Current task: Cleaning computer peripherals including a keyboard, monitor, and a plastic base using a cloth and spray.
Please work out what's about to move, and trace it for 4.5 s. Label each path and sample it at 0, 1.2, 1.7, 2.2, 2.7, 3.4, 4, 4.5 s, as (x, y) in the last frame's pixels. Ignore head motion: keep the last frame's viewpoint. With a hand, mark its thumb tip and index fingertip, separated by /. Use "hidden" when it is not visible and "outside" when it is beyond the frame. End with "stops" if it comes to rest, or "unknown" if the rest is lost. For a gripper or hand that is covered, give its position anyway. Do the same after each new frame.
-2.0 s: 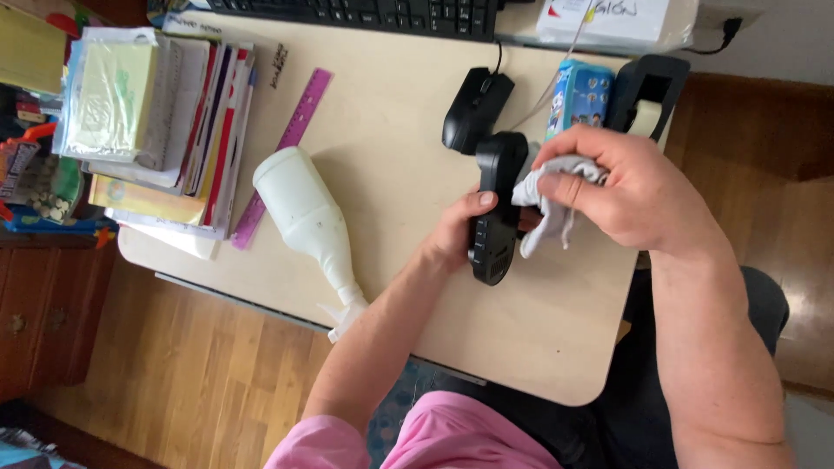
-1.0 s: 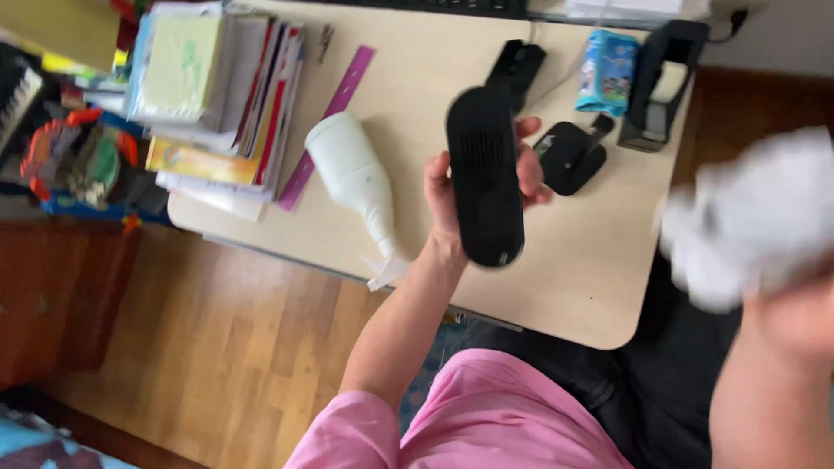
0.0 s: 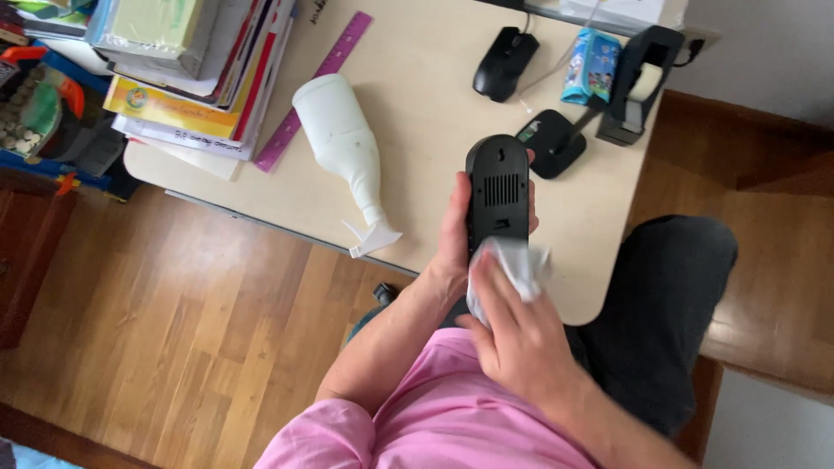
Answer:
black oval plastic base with three round recesses: (498, 221) (517, 231) (522, 242) (519, 218) (502, 227) (513, 231) (545, 230) (542, 241)
white cleaning cloth: (513, 271) (533, 320) (532, 337) (589, 286) (586, 329) (566, 295) (546, 299) (530, 299)
left hand: (462, 176)/(531, 155) (480, 186)/(555, 188) (481, 189)/(581, 194) (470, 188)/(550, 172) (459, 186)/(547, 175) (473, 210)/(553, 194) (539, 232)/(560, 186) (555, 207)/(558, 188)
right hand: (474, 316)/(480, 268) (483, 325)/(518, 260) (477, 334)/(528, 302) (536, 288)/(525, 282) (619, 305)/(625, 280) (591, 281)/(614, 278) (560, 266)/(552, 264) (537, 269)/(525, 273)

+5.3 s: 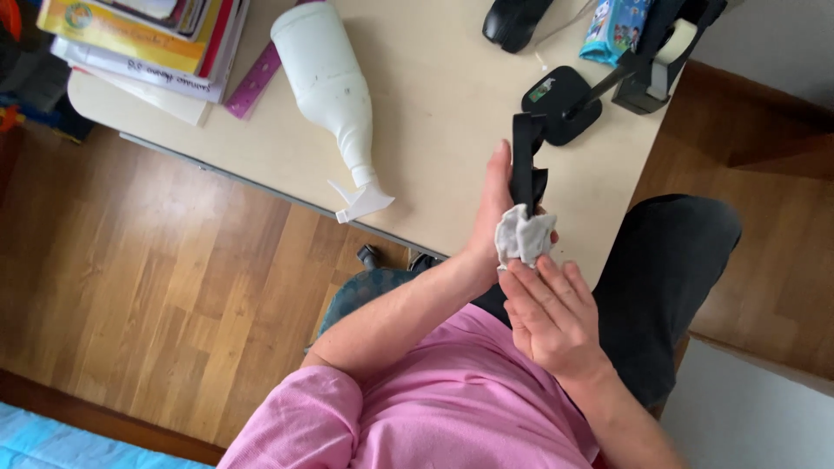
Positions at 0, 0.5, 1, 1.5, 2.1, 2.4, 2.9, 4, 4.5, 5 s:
black oval plastic base with three round recesses: (528, 189) (553, 171) (566, 232) (559, 237) (539, 252) (538, 244) (527, 241) (528, 242) (483, 207) (478, 208)
white cleaning cloth: (524, 237) (576, 199) (602, 244) (587, 241) (588, 252) (575, 240) (566, 245) (559, 232) (623, 263) (661, 271)
left hand: (528, 156)/(538, 174) (557, 185)/(554, 162) (605, 272)/(552, 193) (563, 244)/(591, 197) (558, 210)/(578, 232) (557, 226)/(581, 176) (555, 209)/(560, 207) (561, 218)/(554, 206) (453, 153)/(556, 184) (454, 149)/(566, 188)
right hand: (504, 300)/(504, 270) (562, 204)/(583, 133) (567, 143)/(532, 173) (646, 198)/(613, 160) (627, 186)/(617, 178) (611, 172)/(611, 164) (610, 178)/(598, 164) (584, 174)/(576, 166) (676, 265)/(649, 239) (695, 247)/(707, 223)

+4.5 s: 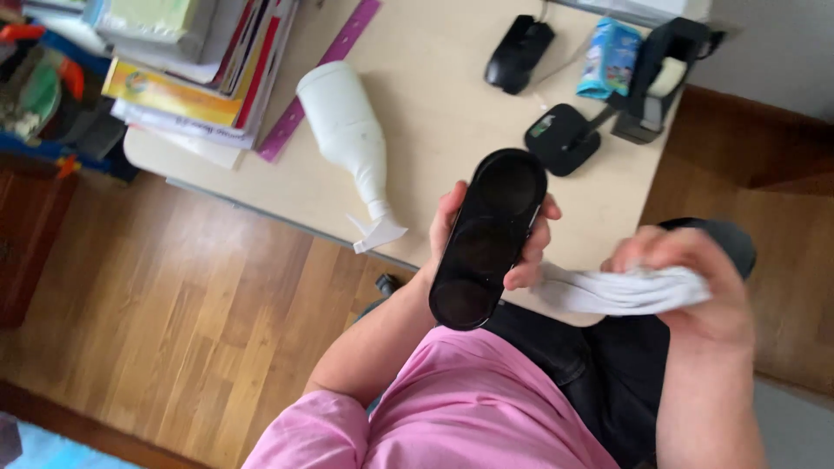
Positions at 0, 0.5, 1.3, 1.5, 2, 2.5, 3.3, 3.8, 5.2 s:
black oval plastic base with three round recesses: (487, 238) (484, 239) (518, 255) (531, 262) (543, 247) (544, 247) (543, 253) (502, 250) (535, 255)
white cleaning cloth: (623, 289) (665, 296) (553, 292) (556, 302) (553, 285) (559, 266) (560, 258) (586, 277) (566, 279)
left hand: (458, 191)/(554, 217) (460, 187)/(564, 220) (473, 275)/(574, 204) (487, 284)/(574, 201) (540, 258)/(576, 181) (551, 224)/(569, 199) (570, 212)/(557, 205) (499, 248)/(575, 210) (545, 242)/(572, 212)
right hand: (673, 290)/(646, 266) (695, 273)/(704, 249) (551, 272)/(560, 260) (560, 264)/(562, 259) (586, 238)/(566, 242) (577, 237)/(560, 238) (575, 255)/(546, 264) (609, 247)/(601, 242) (576, 243)/(565, 244)

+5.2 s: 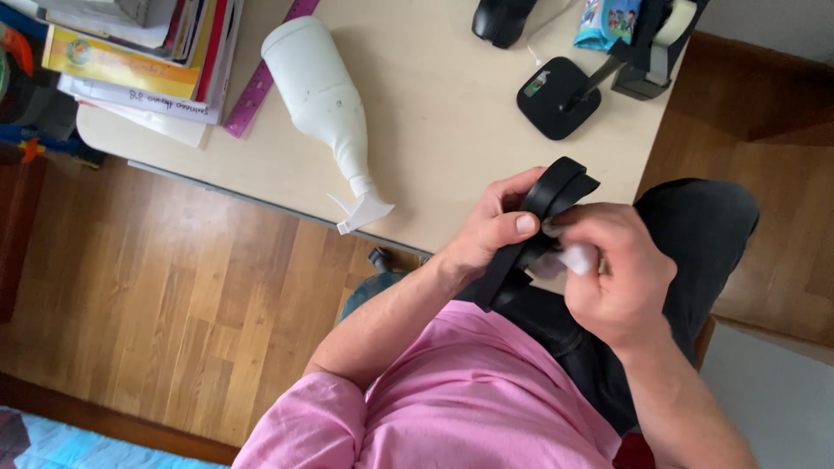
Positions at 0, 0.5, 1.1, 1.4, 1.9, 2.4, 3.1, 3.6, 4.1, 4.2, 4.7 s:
black oval plastic base with three round recesses: (530, 234) (527, 222) (508, 217) (508, 220) (508, 222) (533, 219) (525, 219) (518, 230) (505, 220) (510, 219) (531, 217)
white cleaning cloth: (564, 261) (560, 237) (666, 258) (605, 273) (572, 289) (535, 246) (537, 221) (633, 254) (622, 238) (612, 253) (550, 230)
left hand: (541, 221)/(570, 185) (530, 196)/(553, 182) (481, 161)/(568, 151) (479, 163)/(572, 156) (481, 165)/(576, 162) (544, 157)/(574, 183) (520, 164)/(561, 190) (498, 174)/(582, 182) (484, 164)/(568, 169) (491, 162)/(570, 168) (516, 167)/(559, 188)
right hand: (575, 220)/(563, 223) (575, 205)/(573, 214) (715, 248)/(729, 227) (632, 276)/(667, 274) (593, 294)/(614, 295) (566, 261)/(528, 267) (550, 246)/(531, 243) (690, 231)/(726, 211) (678, 250)/(708, 246) (647, 275)/(666, 276) (541, 289)/(553, 241)

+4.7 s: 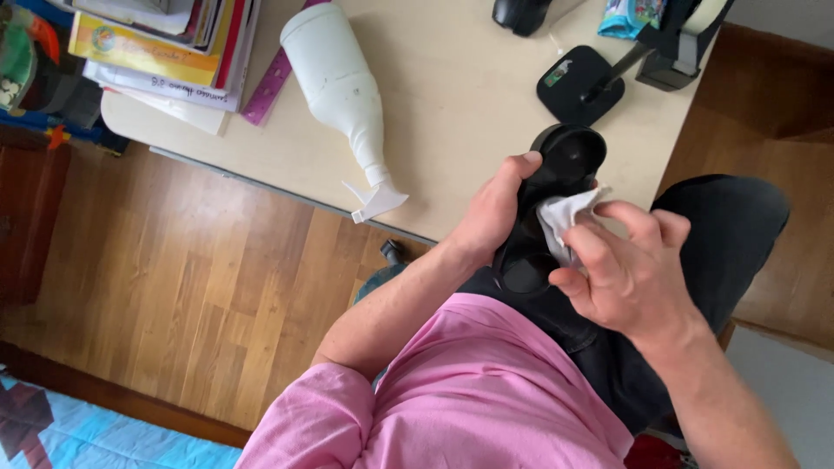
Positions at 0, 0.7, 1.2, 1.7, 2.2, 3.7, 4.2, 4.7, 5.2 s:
black oval plastic base with three round recesses: (547, 208) (545, 184) (531, 182) (510, 171) (524, 166) (519, 166) (495, 163) (497, 161) (508, 160)
white cleaning cloth: (567, 221) (568, 199) (605, 215) (643, 263) (535, 248) (548, 227) (617, 280) (544, 288) (525, 257)
left hand: (534, 156)/(578, 179) (537, 127)/(577, 132) (498, 127)/(576, 126) (479, 110)/(561, 104) (479, 122)/(557, 103) (496, 106)/(549, 127) (457, 109)/(534, 97) (460, 108)/(530, 92) (472, 118)/(542, 99)
right hand: (555, 281)/(569, 233) (541, 279)/(560, 230) (588, 256)/(637, 246) (709, 269)/(729, 249) (484, 301)/(510, 256) (503, 286)/(516, 248) (679, 302)/(698, 287) (548, 309)/(550, 326) (543, 270)/(525, 269)

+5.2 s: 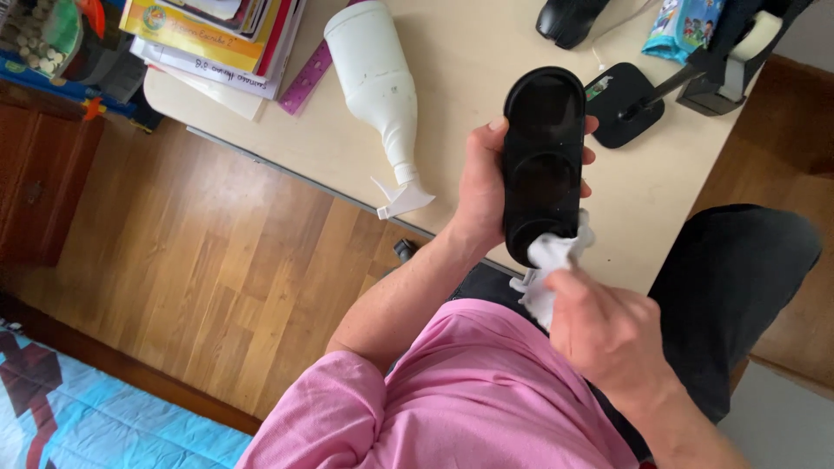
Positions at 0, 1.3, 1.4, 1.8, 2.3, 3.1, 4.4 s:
black oval plastic base with three round recesses: (542, 168) (525, 170) (527, 175) (535, 183) (534, 185) (565, 189) (533, 202)
white cleaning cloth: (550, 267) (587, 311) (589, 309) (572, 304) (568, 301) (572, 258) (666, 303)
left hand: (510, 123)/(582, 110) (494, 115)/(569, 111) (494, 117)/(572, 115) (501, 126)/(582, 124) (505, 126)/(585, 130) (543, 159)/(574, 178) (503, 140)/(588, 145)
right hand: (567, 281)/(549, 279) (590, 337)/(613, 323) (590, 336)/(615, 322) (566, 348)/(593, 308) (556, 344)/(588, 307) (572, 284)/(589, 249) (805, 325)/(754, 282)

